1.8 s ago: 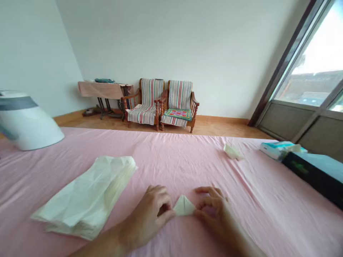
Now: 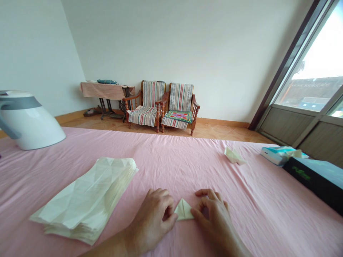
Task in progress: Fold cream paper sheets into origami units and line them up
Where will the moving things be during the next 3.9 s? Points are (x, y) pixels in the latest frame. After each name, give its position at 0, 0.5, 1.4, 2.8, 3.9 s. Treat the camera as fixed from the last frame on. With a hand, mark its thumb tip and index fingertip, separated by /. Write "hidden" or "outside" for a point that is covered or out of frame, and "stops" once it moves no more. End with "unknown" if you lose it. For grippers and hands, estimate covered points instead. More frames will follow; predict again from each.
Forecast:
left hand: (172, 215)/(170, 218) (185, 219)/(191, 222) (179, 224)/(191, 219) (166, 231)/(179, 229) (173, 219)/(184, 206)
right hand: (198, 208)/(197, 215) (196, 209)/(197, 216) (191, 212)/(200, 205) (203, 221)/(190, 223) (193, 215)/(191, 216)

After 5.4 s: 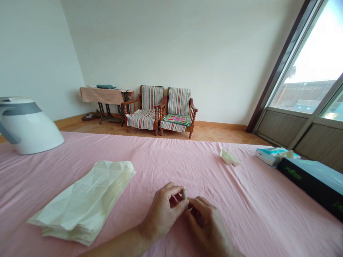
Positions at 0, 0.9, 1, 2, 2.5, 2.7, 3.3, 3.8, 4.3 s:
cream folded paper origami piece: (184, 196) (187, 212) (187, 212) (186, 210) (187, 209) (186, 209) (187, 210) (187, 210) (181, 210)
left hand: (187, 201)/(187, 204) (175, 211)/(184, 211) (178, 211)/(185, 215) (183, 218)/(191, 223) (185, 226)/(193, 226) (183, 232)/(192, 230) (178, 249)/(195, 227) (179, 245)/(194, 228) (177, 208)/(180, 201)
right hand: (187, 210)/(179, 205) (196, 209)/(189, 210) (197, 211)/(189, 212) (202, 224)/(189, 234) (202, 224)/(185, 230) (201, 221)/(190, 230) (191, 206)/(188, 207) (188, 203)/(188, 207) (186, 200)/(186, 208)

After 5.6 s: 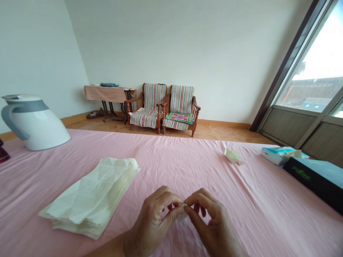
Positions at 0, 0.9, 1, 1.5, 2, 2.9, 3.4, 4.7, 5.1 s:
cream folded paper origami piece: (182, 213) (181, 213) (181, 214) (181, 213) (182, 203) (182, 207) (183, 206) (184, 201) (182, 206)
left hand: (182, 205)/(184, 209) (181, 204)/(183, 211) (181, 205)/(183, 211) (178, 203)/(180, 211) (169, 190)/(169, 199) (168, 206)/(181, 207) (168, 207)/(175, 210) (171, 213)/(179, 210) (169, 211)/(182, 211)
right hand: (188, 207)/(184, 212) (186, 205)/(184, 213) (187, 206)/(184, 212) (187, 206)/(183, 213) (194, 194)/(193, 201) (199, 212)/(187, 192) (200, 209)/(193, 210) (196, 210)/(184, 205) (192, 212)/(183, 206)

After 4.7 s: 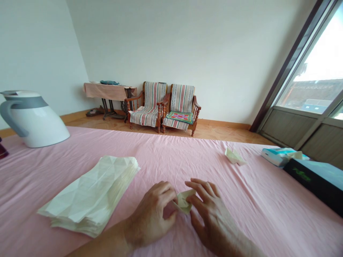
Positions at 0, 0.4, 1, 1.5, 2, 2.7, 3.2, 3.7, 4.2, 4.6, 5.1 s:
cream folded paper origami piece: (184, 201) (182, 206) (183, 205) (184, 209) (184, 205) (185, 202) stops
left hand: (171, 212)/(179, 210) (169, 211)/(182, 210) (173, 210)/(185, 209) (174, 215)/(185, 215) (178, 211)/(177, 215) (175, 203)/(177, 196) (173, 204)/(175, 204) (173, 201)/(174, 196) (180, 205)/(181, 213) (180, 212)/(189, 207) (182, 212)/(189, 207)
right hand: (196, 210)/(185, 205) (192, 212)/(183, 205) (193, 209)/(184, 208) (194, 212)/(184, 214) (193, 209)/(191, 215) (191, 204)/(194, 211) (192, 208)/(193, 211) (192, 200)/(195, 207) (194, 202)/(195, 204) (197, 198)/(196, 201) (205, 207)/(189, 205)

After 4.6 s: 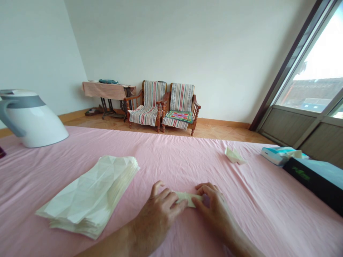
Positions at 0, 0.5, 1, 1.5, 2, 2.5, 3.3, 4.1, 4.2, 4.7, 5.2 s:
left hand: (180, 212)/(189, 207) (182, 212)/(190, 207) (179, 208)/(185, 209) (178, 210)/(191, 202) (178, 211)/(186, 210) (176, 210)/(179, 217) (169, 207)/(179, 213) (174, 212)/(174, 219) (173, 212)/(174, 218) (173, 212)/(174, 218) (178, 212)/(183, 208)
right hand: (197, 198)/(196, 200) (205, 207)/(190, 204) (204, 213)/(190, 217) (203, 216)/(187, 206) (202, 220)/(187, 210) (200, 219)/(185, 203) (203, 221)/(186, 211) (205, 214)/(193, 214) (204, 212)/(193, 211) (203, 218)/(192, 218) (203, 221)/(185, 205)

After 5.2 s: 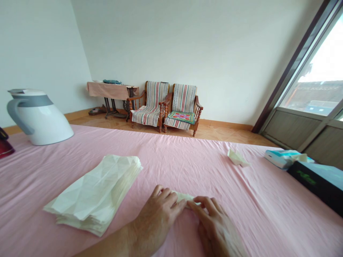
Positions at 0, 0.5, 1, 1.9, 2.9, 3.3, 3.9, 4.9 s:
cream folded paper origami piece: (186, 199) (185, 200) (185, 201) (188, 203) (188, 198) (186, 205) (190, 215) (188, 216)
left hand: (181, 212)/(186, 208) (176, 214)/(180, 214) (172, 213)/(173, 219) (175, 205)/(183, 204) (181, 204)/(190, 207) (182, 205)/(189, 210) (181, 211)/(189, 218) (184, 210)/(186, 221)
right hand: (206, 222)/(187, 206) (206, 227)/(192, 210) (207, 225)/(196, 216) (208, 211)/(200, 196) (201, 213)/(201, 223) (193, 226)/(193, 221) (204, 211)/(191, 214) (197, 211)/(188, 218)

